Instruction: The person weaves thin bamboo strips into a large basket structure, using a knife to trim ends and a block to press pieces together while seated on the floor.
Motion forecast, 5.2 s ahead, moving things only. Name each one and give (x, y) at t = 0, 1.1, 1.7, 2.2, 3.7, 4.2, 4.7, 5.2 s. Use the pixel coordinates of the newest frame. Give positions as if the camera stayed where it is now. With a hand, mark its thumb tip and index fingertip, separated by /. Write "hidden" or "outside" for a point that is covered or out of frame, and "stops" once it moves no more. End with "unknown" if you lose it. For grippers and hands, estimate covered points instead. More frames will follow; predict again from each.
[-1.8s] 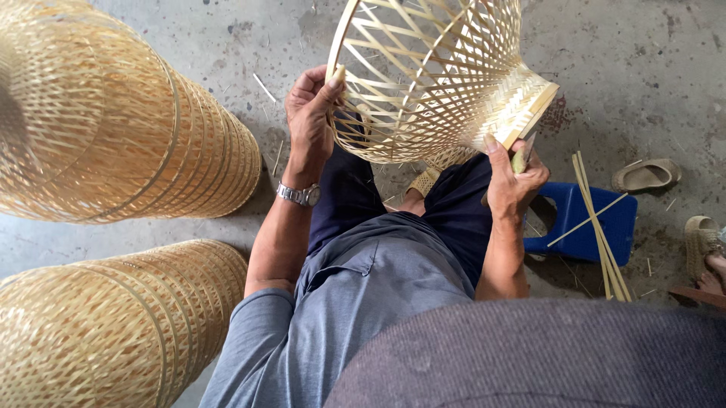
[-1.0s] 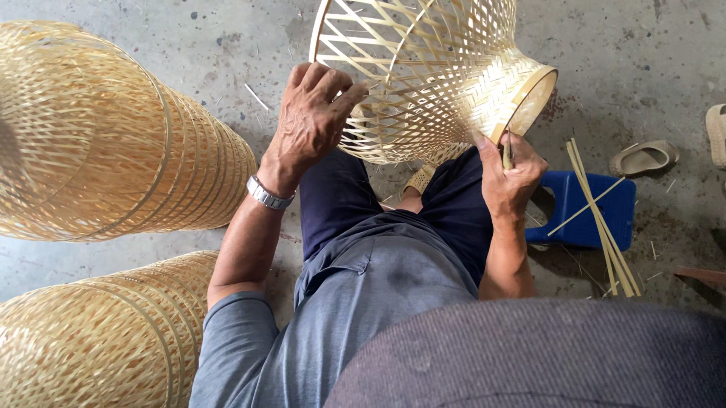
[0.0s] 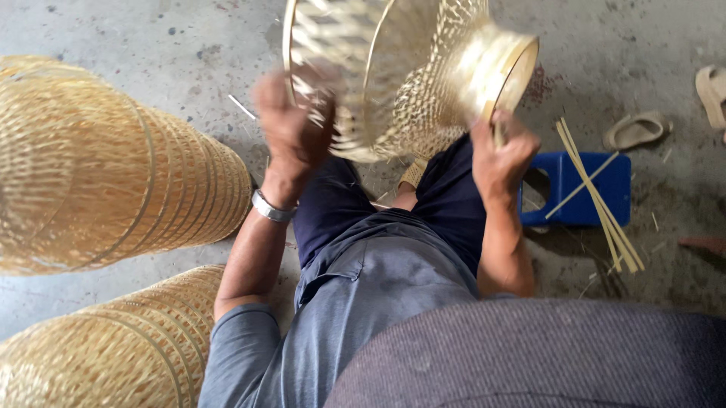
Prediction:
open-weave bamboo basket: (403, 74) outside outside outside outside outside outside (412, 17)
small knife: (499, 134) (437, 121) (465, 72) (449, 73) stops
thin bamboo strip: (582, 185) (582, 185) (582, 185) (582, 185) (572, 114) (452, 44) (393, 45) (394, 47)
left hand: (329, 89)/(318, 71) outside (294, 8)/outside (289, 8)/outside outside outside outside (394, 8)/(393, 7)
right hand: (476, 113)/(480, 127) (435, 105)/(438, 103) (470, 64)/(484, 57) (552, 173)/(563, 178) (562, 123)/(561, 114) (465, 70)/(461, 60) (413, 68)/(405, 71) outside

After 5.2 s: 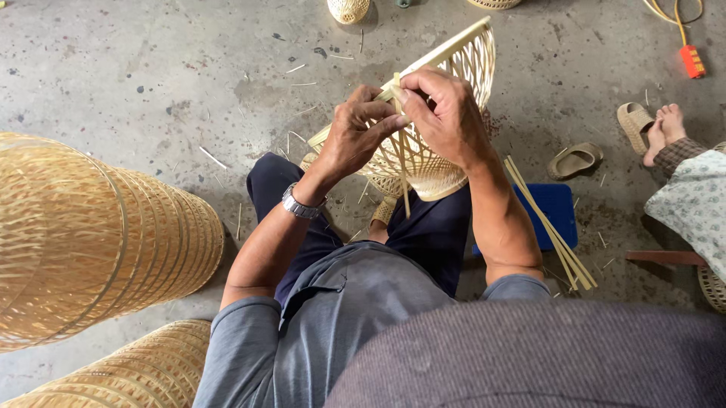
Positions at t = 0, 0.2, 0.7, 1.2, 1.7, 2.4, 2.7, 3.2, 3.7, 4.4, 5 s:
open-weave bamboo basket: (422, 130) (414, 145) (421, 91) (370, 81) (400, 127) (402, 148) (404, 136) (406, 104) (403, 128) (400, 145) (395, 143)
thin bamboo strip: (403, 147) (401, 140) (390, 116) (372, 117) (385, 134) (397, 154) (393, 147) (390, 152) (386, 151) (386, 153) (381, 149)
left hand: (406, 124)/(402, 118) (403, 119)/(401, 117) (370, 72)/(375, 75) (346, 55)/(349, 63) (380, 107)/(381, 106) (387, 131)/(393, 131) (376, 119)/(385, 117) (378, 118)/(379, 119) (381, 122)/(380, 120) (381, 126)/(381, 123) (376, 124)/(376, 115)
right hand: (402, 92)/(401, 91) (402, 84)/(401, 84) (392, 135)/(396, 132) (403, 179)/(402, 184) (389, 89)/(387, 86) (382, 101)/(385, 105) (387, 122)/(397, 116) (397, 128)/(395, 129) (389, 110)/(387, 108) (387, 115)/(385, 114) (390, 116)/(389, 118)

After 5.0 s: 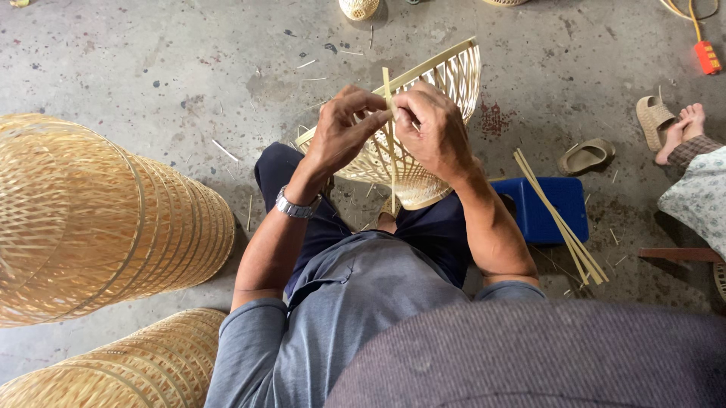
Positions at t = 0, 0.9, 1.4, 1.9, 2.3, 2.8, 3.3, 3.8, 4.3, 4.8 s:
open-weave bamboo basket: (406, 136) (411, 74) (397, 73) (395, 72) (388, 75) (382, 88) (402, 87) (386, 72) (338, 56) (367, 95)
thin bamboo strip: (391, 142) (389, 91) (392, 91) (391, 115) (397, 132) (376, 62) (371, 89) (327, 49) (329, 83) (351, 96)
left hand: (387, 116)/(387, 107) (386, 97)/(381, 95) (371, 89)/(371, 93) (369, 85)/(371, 90) (356, 83)/(361, 90) (375, 104)/(380, 98) (372, 100)/(374, 98) (330, 63)/(337, 65) (300, 42)/(309, 40) (349, 86)/(352, 92)
right hand: (402, 108)/(400, 110) (399, 103)/(400, 107) (413, 95)/(404, 100) (392, 108)/(389, 111) (397, 103)/(391, 113) (382, 65)/(381, 72) (396, 61)/(390, 63) (485, 73)/(475, 73) (480, 146)/(496, 143) (345, 44)/(355, 28)

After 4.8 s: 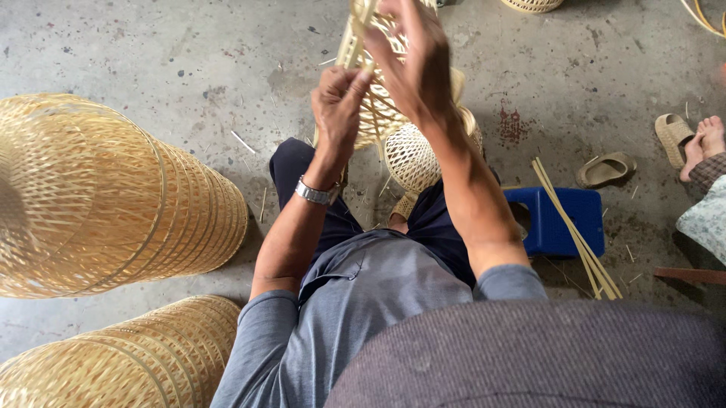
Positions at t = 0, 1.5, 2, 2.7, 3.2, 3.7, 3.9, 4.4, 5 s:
open-weave bamboo basket: (386, 85) (419, 79) (409, 67) (421, 107) (414, 124) (408, 131) (416, 134) stops
thin bamboo strip: (370, 85) (501, 200) (464, 188) (460, 233) (492, 232) (472, 225) (469, 238) (496, 223) (489, 214)
left hand: (368, 75)/(371, 81) outside/(324, 5) outside/(307, 8) (345, 25)/(350, 22) (353, 44)/(353, 51) (387, 54)/(383, 38) (405, 91)/(394, 29) (407, 109)/(396, 27) (407, 116)/(402, 26)
right hand: (368, 31)/(379, 15) (508, 164)/(505, 168) (454, 165)/(458, 158) (447, 241)/(436, 225) (432, 234)/(445, 193) (432, 219)/(433, 196) (434, 239)/(446, 201) (463, 174)/(456, 170) (443, 154)/(441, 160)

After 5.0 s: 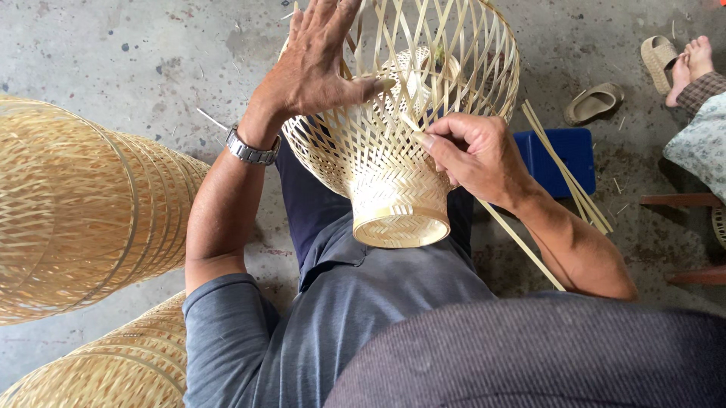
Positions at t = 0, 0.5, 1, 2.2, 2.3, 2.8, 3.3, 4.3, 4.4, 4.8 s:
thin bamboo strip: (482, 202) (475, 208) (451, 205) (442, 210) (442, 210) (439, 211) (436, 208) (434, 204) stops
left hand: (381, 96)/outside (387, 102)/outside (384, 104)/outside (377, 119)/(369, 0) (378, 117)/outside (374, 103)/outside (373, 99)/(366, 3) (365, 89)/outside stops
right hand: (426, 140)/(425, 145) (419, 137)/(423, 148) (412, 147)/(420, 142) (415, 155)/(417, 144) (414, 153)/(416, 142) (407, 147)/(412, 136) (404, 143)/(407, 131) (405, 135)/(411, 125) (405, 125)/(412, 113) (387, 107)/(395, 99)

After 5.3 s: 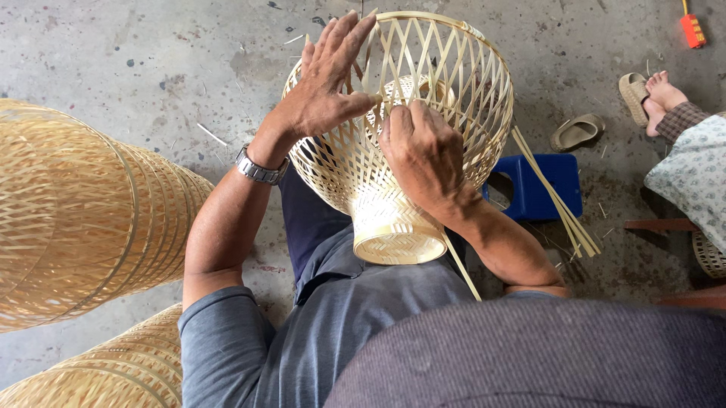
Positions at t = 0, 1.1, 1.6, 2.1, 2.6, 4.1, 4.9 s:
right hand: (391, 121)/(398, 118) (417, 181)/(430, 191) (421, 183)/(429, 191) (415, 178)/(426, 184) (416, 169)/(430, 181) (419, 180)/(434, 184) (411, 174)/(426, 180)

